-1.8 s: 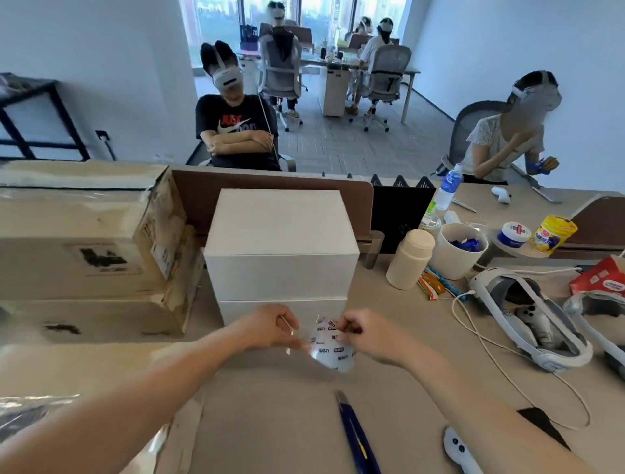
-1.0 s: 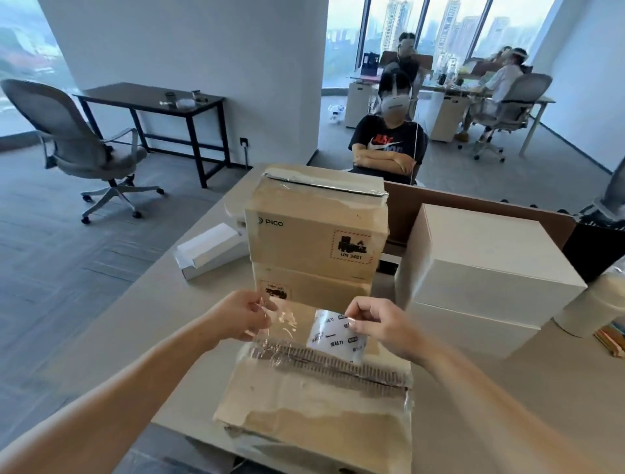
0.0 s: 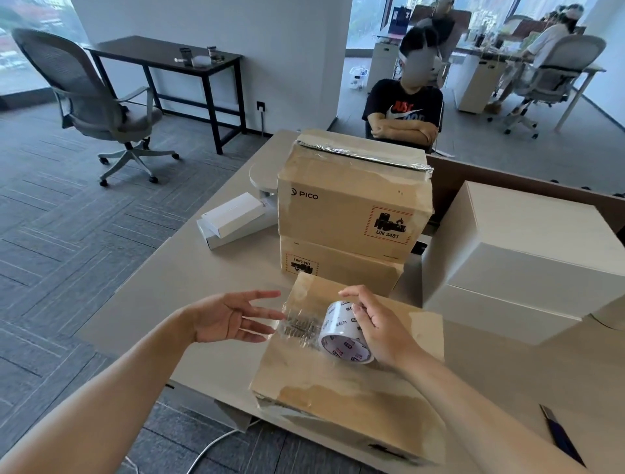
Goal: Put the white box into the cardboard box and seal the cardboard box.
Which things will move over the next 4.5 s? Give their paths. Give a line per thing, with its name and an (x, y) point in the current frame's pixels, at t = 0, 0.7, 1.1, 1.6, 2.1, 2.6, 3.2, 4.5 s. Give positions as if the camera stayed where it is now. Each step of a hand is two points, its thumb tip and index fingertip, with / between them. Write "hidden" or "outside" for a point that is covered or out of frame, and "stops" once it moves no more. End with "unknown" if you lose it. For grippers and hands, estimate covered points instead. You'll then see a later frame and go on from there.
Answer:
roll of clear packing tape: (347, 332) (339, 330) (343, 332) (337, 333) (331, 330) (330, 329) (331, 328) (355, 342)
left hand: (258, 309)/(280, 297) (259, 306)/(261, 305) (250, 295)/(251, 298) (244, 298)/(246, 304) (261, 324)/(262, 328) (285, 343)/(282, 338) (264, 310)/(264, 293) (325, 353)/(318, 312)
right hand: (354, 304)/(339, 297) (327, 346)/(344, 304) (325, 338)/(334, 297) (314, 336)/(327, 306) (310, 335)/(324, 305) (311, 336)/(322, 303) (313, 336)/(323, 298) (351, 342)/(349, 304)

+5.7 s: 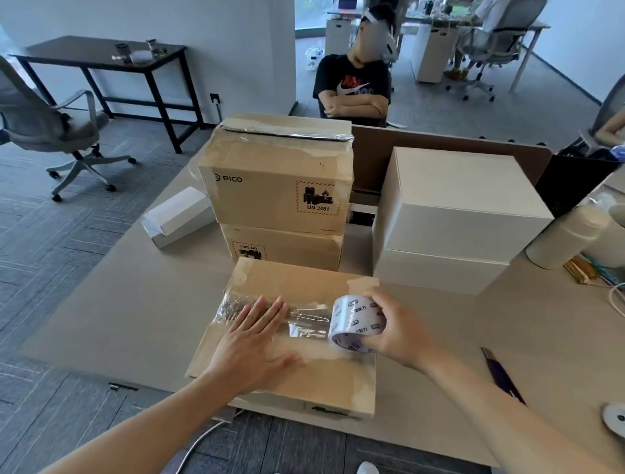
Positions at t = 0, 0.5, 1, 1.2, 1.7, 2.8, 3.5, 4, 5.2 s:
roll of clear packing tape: (356, 324) (389, 334) (395, 333) (392, 329) (392, 337) (405, 372) (419, 373) stops
blue utility knife: (503, 377) (503, 377) (503, 377) (503, 377) (503, 377) (503, 377) (512, 398) (450, 357) (427, 346)
left hand: (301, 353)/(284, 299) (300, 352)/(293, 305) (349, 365)/(323, 304) (353, 364)/(329, 306) (387, 375)/(367, 311) (391, 378)/(389, 323) (448, 401)/(446, 363) (443, 389)/(446, 368) (420, 369)/(415, 366)
right hand: (343, 341)/(356, 302) (382, 346)/(391, 313) (393, 355)/(403, 315) (392, 353)/(398, 311) (401, 358)/(408, 322) (421, 389)/(411, 343) (505, 394)/(519, 392) (445, 350)/(447, 351) (435, 338)/(420, 347)

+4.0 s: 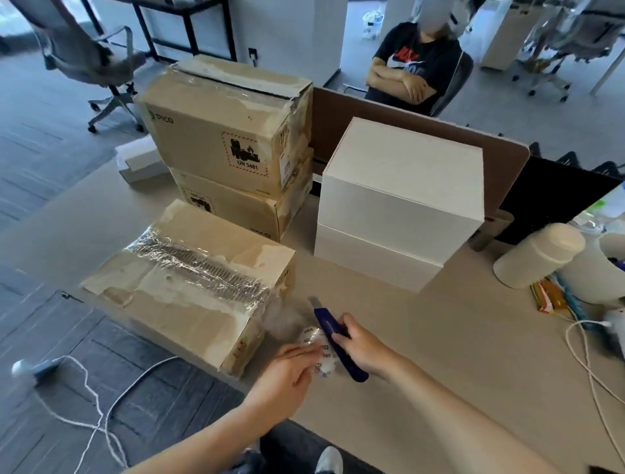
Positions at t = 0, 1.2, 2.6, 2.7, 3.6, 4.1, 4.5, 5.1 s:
roll of clear packing tape: (318, 351) (320, 354) (380, 356) (396, 357) (494, 358) (502, 349) (513, 352) (513, 352)
blue utility knife: (339, 341) (312, 323) (392, 406) stops
left hand: (311, 366)/(326, 349) (306, 344)/(304, 341) (373, 334)/(374, 331) (391, 326)/(392, 323) (452, 349)/(459, 347) (447, 368)/(455, 351) (420, 337)/(430, 333) (274, 283)/(281, 255)
right hand: (332, 332)/(337, 334) (319, 316)/(301, 321) (397, 384)/(403, 370) (414, 378)/(423, 382) (490, 361)/(496, 343) (498, 334)/(498, 337) (500, 317)/(497, 317) (315, 289)/(309, 296)

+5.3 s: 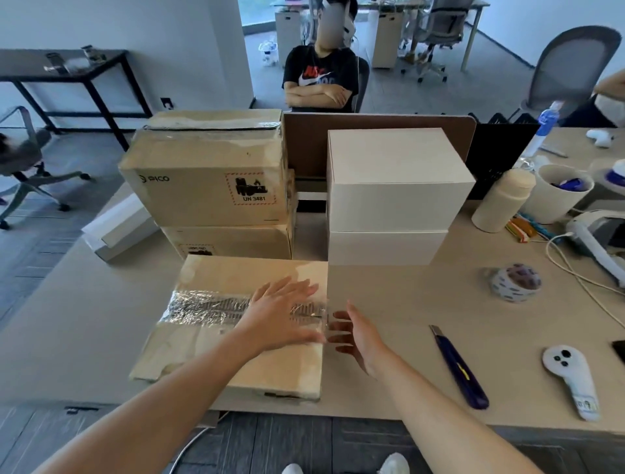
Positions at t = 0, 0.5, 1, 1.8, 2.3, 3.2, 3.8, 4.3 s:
left hand: (329, 339)/(318, 282) (319, 355)/(316, 288) (322, 356)/(317, 288) (324, 355)/(319, 288) (326, 351)/(319, 289) (327, 349)/(317, 287) (244, 298)/(247, 268) (212, 329)/(239, 302)
right hand: (345, 302)/(330, 320) (347, 315)/(331, 340) (348, 334)/(347, 325) (351, 329)/(352, 326) (330, 332)/(336, 328) (338, 322)/(308, 327) (322, 285)/(326, 268) (244, 336)/(243, 305)

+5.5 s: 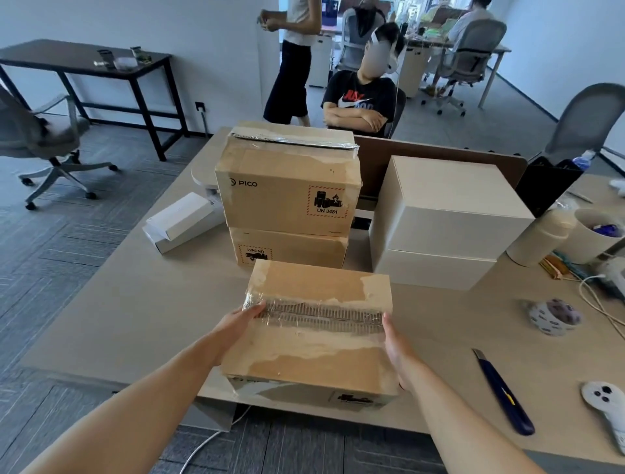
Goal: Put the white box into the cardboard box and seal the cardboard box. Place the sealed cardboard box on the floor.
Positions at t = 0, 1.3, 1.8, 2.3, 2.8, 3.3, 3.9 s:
cardboard box with torn, taped seam: (314, 328) (211, 367) outside outside outside outside (20, 162)
left hand: (267, 303)/(267, 317) (151, 373)/(116, 360) outside outside outside outside (35, 151)/(45, 139)
right hand: (386, 311)/(370, 325) (273, 320)/(287, 287) (5, 317)/(24, 277) outside outside outside/(3, 140) (55, 185)/(79, 189)

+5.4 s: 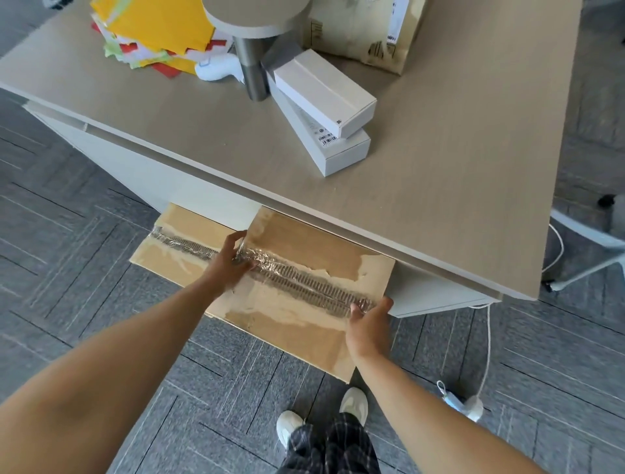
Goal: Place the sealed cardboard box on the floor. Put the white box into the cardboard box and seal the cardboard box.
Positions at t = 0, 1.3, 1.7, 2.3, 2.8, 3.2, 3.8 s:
cardboard box with torn, taped seam: (303, 290) (315, 285) stops
left hand: (251, 266)/(243, 235) outside outside outside outside outside outside
right hand: (356, 306)/(376, 300) outside outside outside outside outside outside

